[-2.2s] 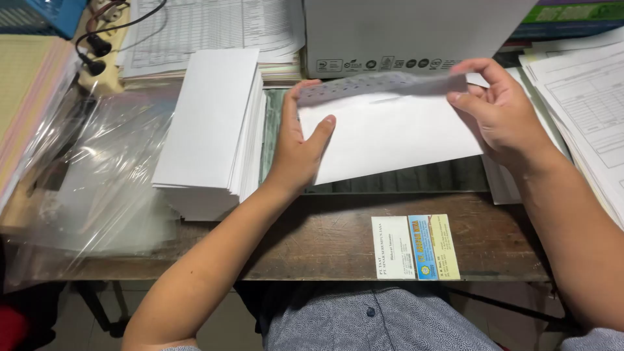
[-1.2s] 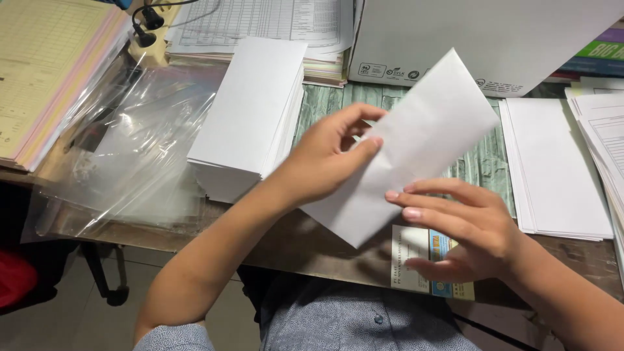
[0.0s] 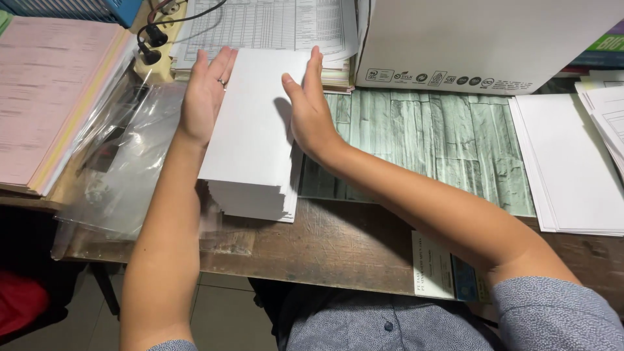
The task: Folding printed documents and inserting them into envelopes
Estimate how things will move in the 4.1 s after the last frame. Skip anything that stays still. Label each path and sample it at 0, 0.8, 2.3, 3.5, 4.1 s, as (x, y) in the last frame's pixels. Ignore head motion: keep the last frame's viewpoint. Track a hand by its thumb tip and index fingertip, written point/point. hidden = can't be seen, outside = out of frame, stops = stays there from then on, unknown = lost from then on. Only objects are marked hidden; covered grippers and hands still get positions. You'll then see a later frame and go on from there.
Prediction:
white envelope: (253, 117) (259, 120) (275, 106) (276, 117) (276, 117)
printed form sheet: (611, 117) (611, 117) (611, 117) (611, 117) outside
left hand: (200, 51)/(231, 48) (192, 52)/(234, 52) (300, 180)/(293, 141) (440, 234)/(461, 189) (439, 235)/(460, 192)
right hand: (289, 74)/(319, 48) (314, 72)/(324, 48) (311, 48)/(295, 43) outside outside

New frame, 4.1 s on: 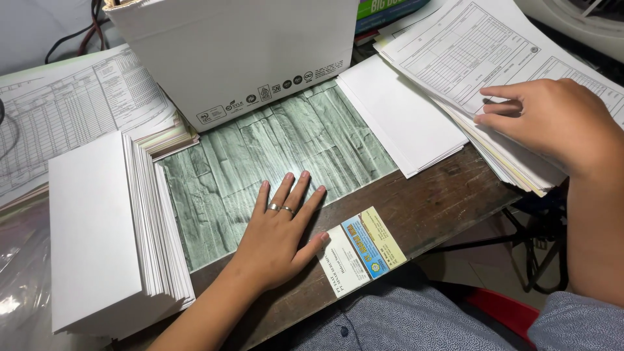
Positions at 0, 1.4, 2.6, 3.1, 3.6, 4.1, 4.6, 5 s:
printed form sheet: (512, 73) (523, 67) (533, 61) (503, 53) (215, 123) (234, 135) (239, 133) (226, 162)
left hand: (326, 235)/(324, 188) (328, 238)/(325, 188) (323, 238)/(324, 188) (324, 236)/(321, 183) (335, 225)/(319, 220) (307, 213)/(238, 150) (309, 233)/(251, 152) (287, 196)/(251, 152)
right hand: (484, 118)/(484, 96) (446, 110)/(474, 96) (472, 81)/(475, 70) (494, 49)/(500, 46) (307, 73)/(301, 78) (308, 94)/(302, 88) (313, 95)/(301, 92) (303, 142)/(290, 128)

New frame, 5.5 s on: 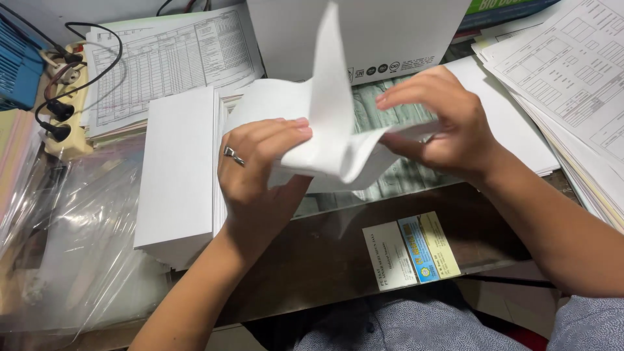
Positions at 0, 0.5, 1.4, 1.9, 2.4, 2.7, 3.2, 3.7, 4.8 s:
printed form sheet: (327, 132) (331, 132) (367, 129) (357, 123) (341, 196) (333, 202) (311, 158) (320, 162) (299, 129)
left hand: (312, 148)/(303, 132) (355, 169)/(304, 109) (316, 171)/(337, 146) (374, 185)/(369, 161) (382, 242)/(376, 199) (372, 233)/(367, 166) (380, 223)/(381, 185) (366, 221)/(369, 187) (370, 222)/(354, 170)
right hand: (379, 144)/(383, 111) (407, 82)/(405, 77) (461, 94)/(437, 76) (405, 76)/(411, 72) (386, 101)/(383, 93) (379, 120)/(372, 114) (371, 162)/(360, 154) (389, 192)/(387, 188) (381, 157)/(372, 151)

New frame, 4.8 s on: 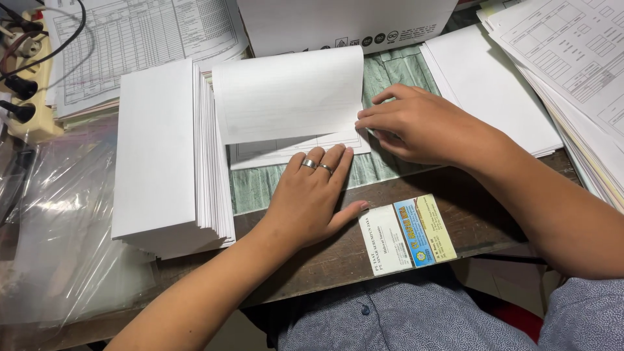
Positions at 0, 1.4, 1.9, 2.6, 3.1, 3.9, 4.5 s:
printed form sheet: (291, 105) (292, 109) (292, 110) (293, 110) (293, 110) (310, 99) (339, 95)
left hand: (367, 205)/(350, 150) (366, 204)/(350, 155) (365, 203)/(349, 154) (365, 201)/(344, 152) (337, 150)/(336, 151) (303, 139)/(317, 150) (365, 198)/(313, 147)
right hand: (379, 136)/(370, 129) (382, 154)/(373, 154) (382, 153)/(375, 155) (375, 159)/(372, 149) (373, 151)/(377, 145) (391, 115)/(386, 107) (415, 119)/(412, 117)

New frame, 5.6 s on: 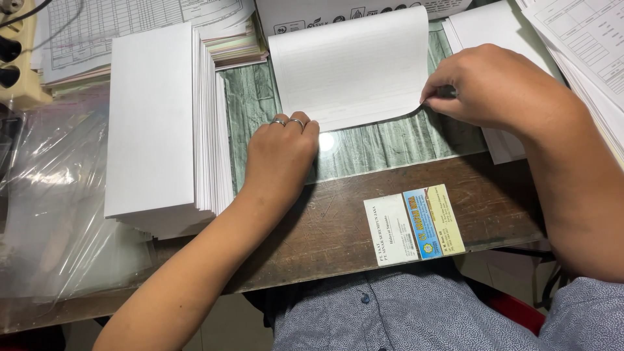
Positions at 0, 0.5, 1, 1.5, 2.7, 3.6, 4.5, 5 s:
printed form sheet: (351, 70) (352, 71) (352, 71) (349, 75) (351, 81) (351, 79) (352, 79) (357, 92)
left hand: (290, 142)/(302, 143) (292, 142)/(312, 146) (343, 148)/(334, 129) (345, 148)/(331, 135) (320, 96)/(318, 81) (277, 58)/(270, 56) (278, 50)/(277, 57) (282, 65)/(280, 71)
right hand: (434, 103)/(428, 104) (439, 106)/(431, 105) (439, 116)/(436, 113) (352, 109)/(343, 67) (348, 105)/(348, 56) (351, 103)/(351, 54) (351, 104)/(352, 55) (358, 119)/(358, 69)

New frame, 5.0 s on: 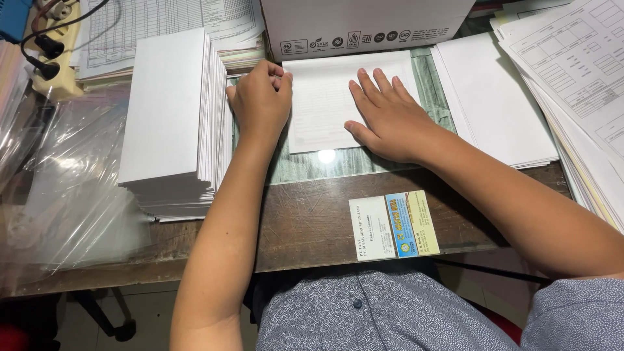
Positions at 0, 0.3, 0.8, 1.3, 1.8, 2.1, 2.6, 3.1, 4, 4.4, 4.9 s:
left hand: (285, 75)/(283, 81) (322, 83)/(322, 54) (348, 103)/(331, 67) (350, 108)/(333, 68) (351, 110)/(333, 69) (351, 110)/(333, 69) (350, 109)/(335, 69) (349, 107)/(334, 71) (334, 93)/(299, 65) (334, 101)/(299, 71) (338, 107)/(324, 69)
right hand: (347, 125)/(351, 83) (346, 126)/(350, 82) (347, 126)/(343, 82) (347, 127)/(343, 81) (347, 127)/(343, 81) (347, 127)/(343, 81) (347, 127)/(343, 81) (356, 101)/(359, 61) (358, 102)/(371, 61) (359, 110)/(373, 68) (341, 107)/(334, 73)

